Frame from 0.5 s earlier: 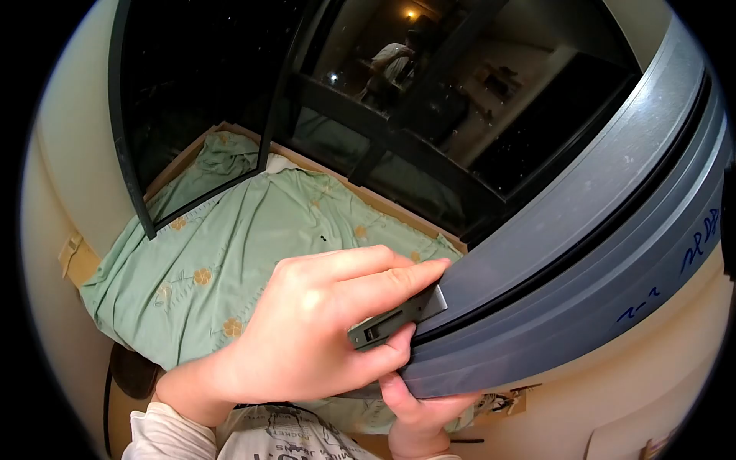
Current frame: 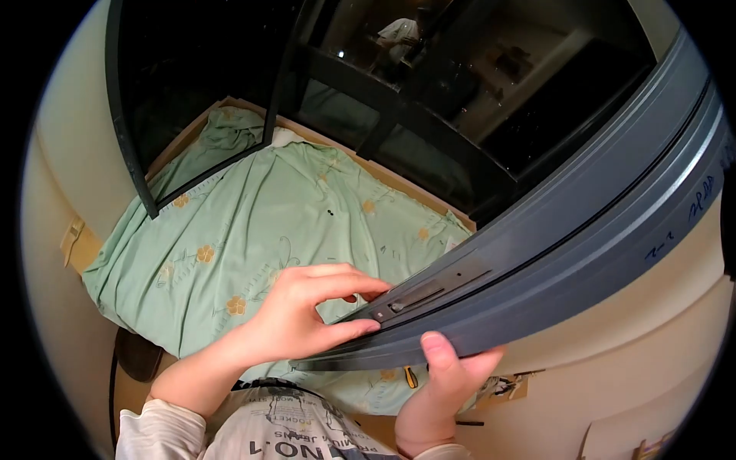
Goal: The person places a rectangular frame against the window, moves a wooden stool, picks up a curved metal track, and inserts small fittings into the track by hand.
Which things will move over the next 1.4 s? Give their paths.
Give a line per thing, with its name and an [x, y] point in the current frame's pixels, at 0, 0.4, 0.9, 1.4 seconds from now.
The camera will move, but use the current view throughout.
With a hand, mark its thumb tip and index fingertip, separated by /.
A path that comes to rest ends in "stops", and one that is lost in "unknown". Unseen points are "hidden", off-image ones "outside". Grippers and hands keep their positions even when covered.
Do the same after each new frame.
dark grey metal window frame: [552, 264] [535, 245] [525, 241] [531, 248]
left hand: [377, 329]/[387, 291] [367, 331]/[373, 311] [376, 348]/[375, 327] [386, 363]/[373, 342]
right hand: [432, 334]/[480, 285] [463, 310]/[483, 262] [467, 297]/[465, 238] [474, 329]/[454, 243]

